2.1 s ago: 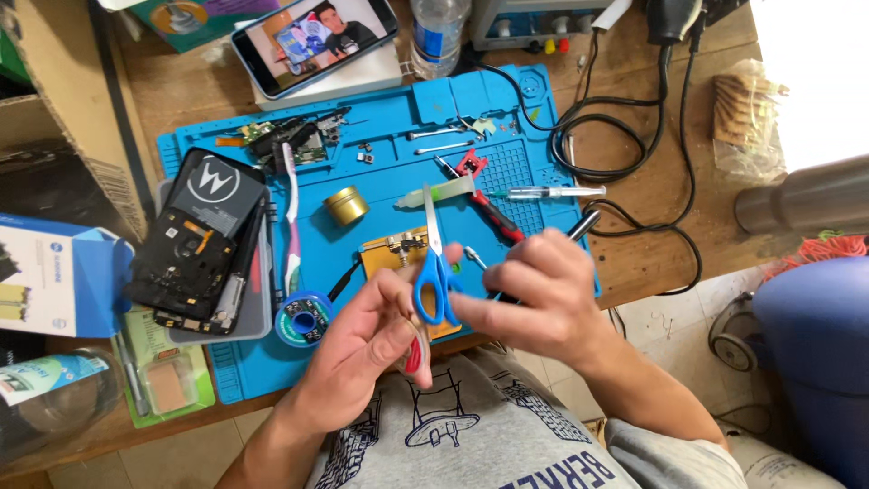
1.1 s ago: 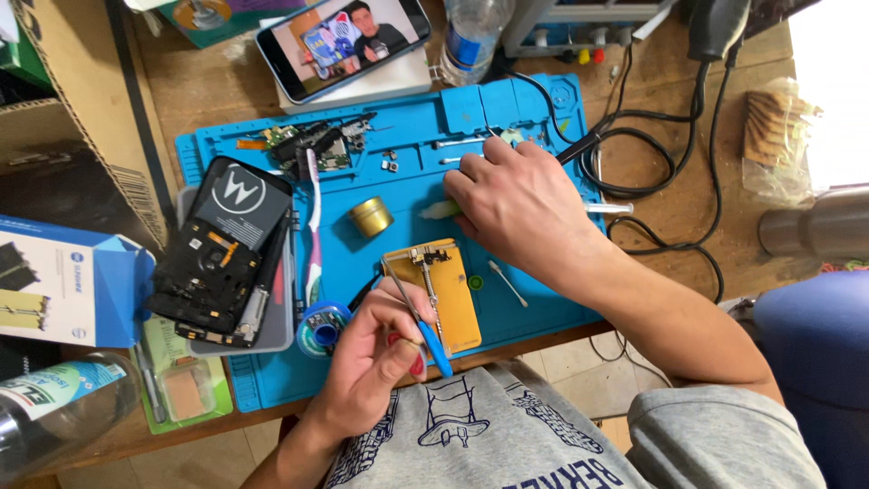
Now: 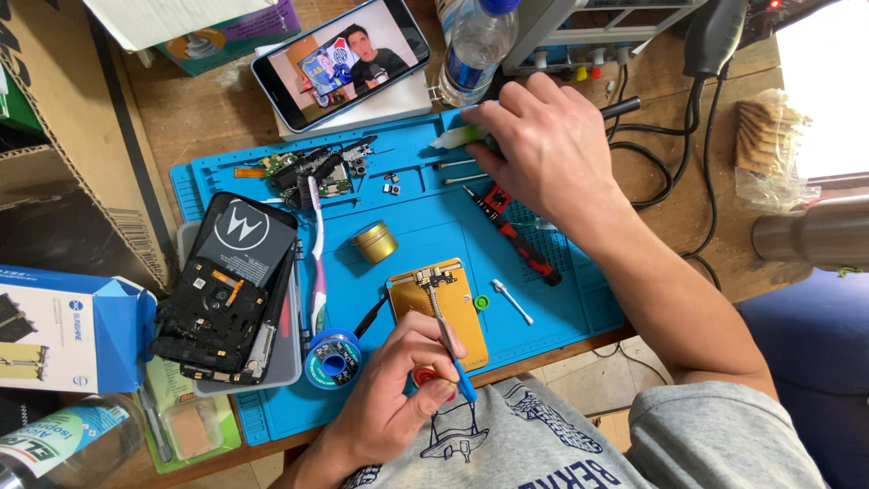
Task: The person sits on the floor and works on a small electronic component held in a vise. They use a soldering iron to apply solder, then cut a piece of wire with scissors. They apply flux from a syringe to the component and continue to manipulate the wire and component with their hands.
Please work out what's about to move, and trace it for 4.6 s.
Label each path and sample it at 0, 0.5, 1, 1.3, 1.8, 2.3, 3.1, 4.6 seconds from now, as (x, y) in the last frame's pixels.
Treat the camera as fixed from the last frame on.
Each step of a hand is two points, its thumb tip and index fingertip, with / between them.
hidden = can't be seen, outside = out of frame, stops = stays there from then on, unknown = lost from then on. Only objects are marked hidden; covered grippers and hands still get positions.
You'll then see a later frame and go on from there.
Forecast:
blue-handled scissors: (454, 359) (447, 355) (445, 309) (442, 280) (459, 276) (478, 297) (537, 265) (523, 360)
pink solder wick spool: (428, 376) (426, 374) (444, 348) (439, 319) (453, 321) (458, 332) (435, 335) (475, 322)
black magnifying glass: (546, 133) (548, 199) (566, 307) (573, 301) (571, 294) stops
left hand: (451, 378)/(456, 375) (443, 370)/(446, 363) (440, 325)/(438, 323) (435, 292)/(432, 290) (452, 292)/(448, 289) (466, 316)/(467, 305) (464, 325)/(465, 317) (512, 310)/(497, 316)
right hand: (464, 146)/(475, 115) (482, 198)/(501, 171) (516, 307)/(528, 289) (525, 294)/(534, 273) (526, 316)/(511, 302) (493, 330)/(488, 336) (517, 316)/(501, 298) (516, 399)/(517, 394)

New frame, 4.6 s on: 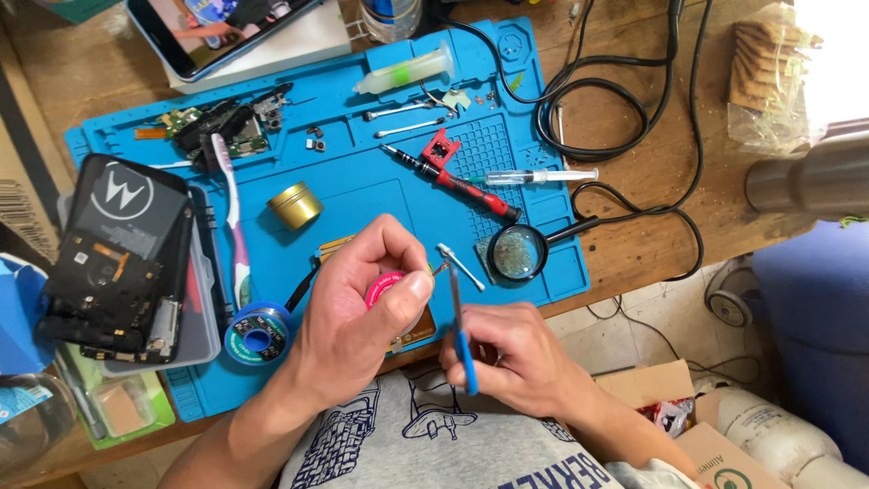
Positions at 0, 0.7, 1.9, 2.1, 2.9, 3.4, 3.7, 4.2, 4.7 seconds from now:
blue-handled scissors: (459, 331) (457, 329) (478, 320) (480, 317) (456, 287) (462, 283) (492, 279) (518, 274) (474, 277)
pink solder wick spool: (387, 292) (396, 287) (400, 290) (399, 287) (375, 350) (370, 348) (359, 343) (348, 348) (357, 351)
left hand: (427, 278)/(417, 284) (433, 276)/(426, 282) (436, 284)/(429, 286) (437, 280)/(431, 284) (399, 345)/(392, 316) (397, 338)/(395, 320) (381, 332)/(390, 309) (391, 312)/(379, 323) (400, 316)/(384, 327)
right hand: (442, 375)/(455, 367) (439, 366)/(457, 360) (462, 351)/(505, 342) (465, 349)/(504, 343) (418, 339)/(442, 281) (415, 320)/(449, 272) (433, 306)/(471, 259) (448, 302)/(487, 249) (418, 317)/(448, 260)

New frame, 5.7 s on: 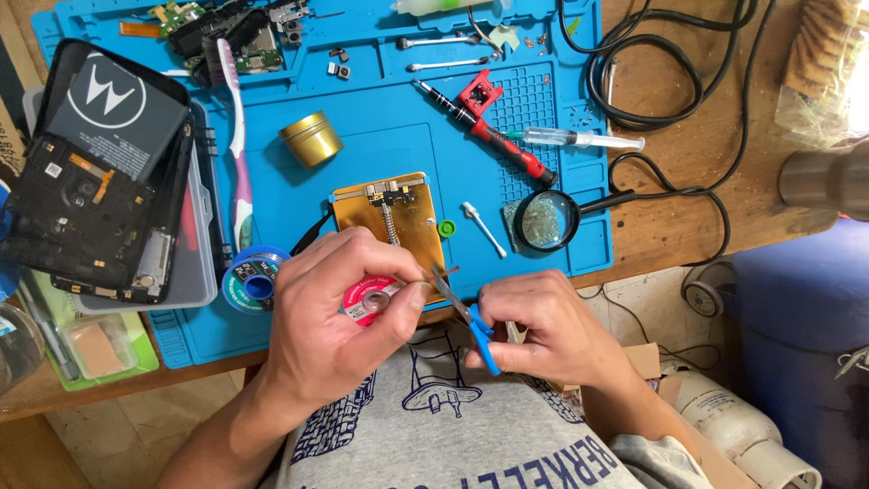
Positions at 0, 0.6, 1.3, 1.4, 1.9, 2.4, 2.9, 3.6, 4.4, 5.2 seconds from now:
blue-handled scissors: (468, 318) (471, 318) (478, 325) (479, 325) (475, 324) (540, 288) (570, 264) (586, 259) (581, 253) (588, 175)
pink solder wick spool: (373, 300) (374, 303) (407, 304) (409, 305) (403, 301) (280, 220) (269, 186) stops
small green cap: (445, 228) (445, 228) (445, 228) (445, 228) (445, 228) (445, 228) (445, 228) (449, 189) (441, 193) (441, 193)
left hand: (420, 283)/(414, 283) (419, 284)/(412, 288) (438, 285)/(428, 296) (432, 282)/(424, 296) (420, 279)/(413, 296) (292, 205)/(282, 208) (428, 232)/(423, 246) (445, 222)/(445, 232) (413, 248)/(408, 246) (401, 203)/(400, 237)
right hand: (459, 358)/(501, 345) (462, 356)/(501, 341) (478, 364)/(520, 366) (478, 361)/(525, 361) (480, 358)/(523, 362) (526, 337)/(515, 340) (543, 313)/(532, 309) (566, 312)/(538, 306) (542, 285)/(539, 290) (572, 204)/(608, 204)

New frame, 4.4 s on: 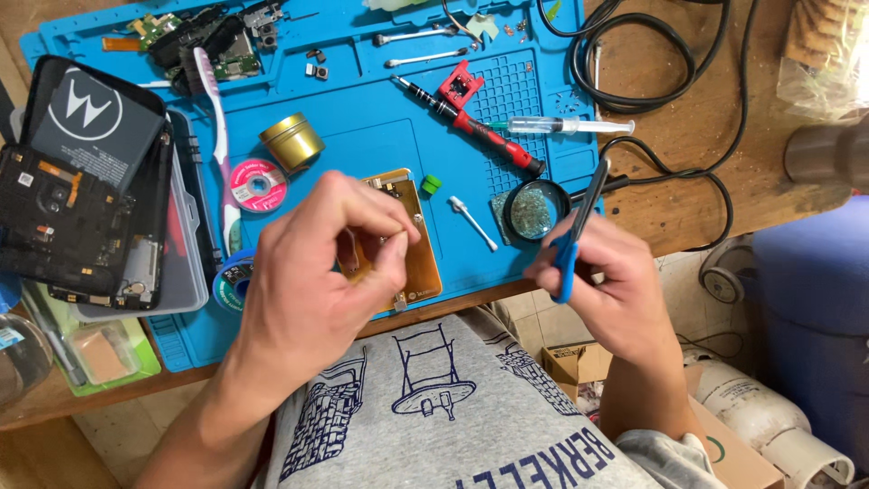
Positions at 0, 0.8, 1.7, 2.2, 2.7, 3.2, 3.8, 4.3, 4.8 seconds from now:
blue-handled scissors: (574, 238) (578, 157) (569, 163) (445, 153) (419, 130) (424, 141) (424, 132) (404, 142) (400, 143)
short piece of copper solder wick: hidden hidden hidden (259, 275) (309, 278) (332, 267) (327, 278) (394, 313) (380, 269)
left hand: (398, 239)/(391, 237) (389, 196)/(390, 230) (428, 197)/(432, 227) (251, 275)/(220, 275) (294, 279)/(284, 270) (317, 273)/(291, 253) (311, 282)/(278, 261) (391, 320)/(377, 307) (374, 277)/(345, 241)
right hand: (534, 272)/(534, 278) (564, 189)/(600, 186) (539, 189)/(585, 186) (485, 180)/(480, 186) (460, 151)/(453, 153) (471, 159)/(467, 161) (466, 169)/(462, 126) (441, 143)/(442, 148) (382, 277)/(396, 267)

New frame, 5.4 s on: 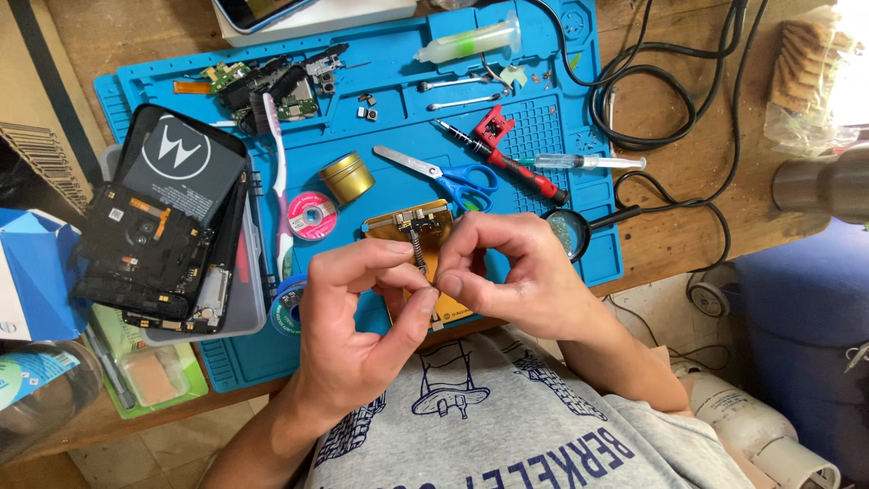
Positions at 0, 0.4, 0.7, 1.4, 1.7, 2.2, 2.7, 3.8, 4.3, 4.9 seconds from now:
flux syringe with green label: (468, 43) (468, 43) (468, 43) (495, 76) (549, 214) (499, 234) (490, 232) (485, 235) (482, 236) (502, 235)
short piece of copper solder wick: (434, 287) (441, 283) (437, 282) (437, 338) hidden hidden hidden hidden hidden hidden
left hand: (432, 297)/(395, 255) (438, 292)/(426, 292) (430, 285)/(425, 291) (424, 326)/(428, 335) (466, 335)/(454, 345) (465, 321)/(445, 333) (456, 318)/(436, 334) stops
right hand: (439, 278)/(448, 278) (451, 270)/(462, 275) (454, 255)/(470, 262) (500, 86)/(512, 62) (560, 234)/(580, 202) (503, 249)/(523, 226) (492, 244)/(516, 224) (488, 246)/(514, 227) (485, 250)/(513, 227) (508, 251)/(529, 229)

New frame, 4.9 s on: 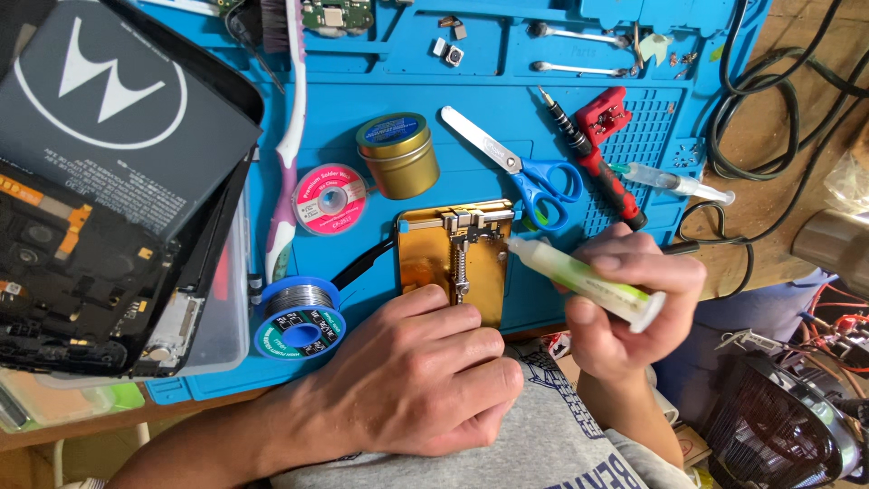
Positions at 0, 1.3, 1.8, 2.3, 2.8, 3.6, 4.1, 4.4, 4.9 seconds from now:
flux syringe with green label: (584, 278) (565, 280) (568, 282) (556, 278) (551, 280) (553, 278) (560, 277) (570, 279) (556, 279)
right hand: (584, 298)/(611, 271) (554, 294)/(583, 279) (557, 298)/(588, 282) (541, 294)/(573, 277) (538, 296)/(570, 280) (540, 294)/(573, 278) (547, 293)/(579, 275) (556, 297)/(593, 278) (545, 299)/(576, 280)

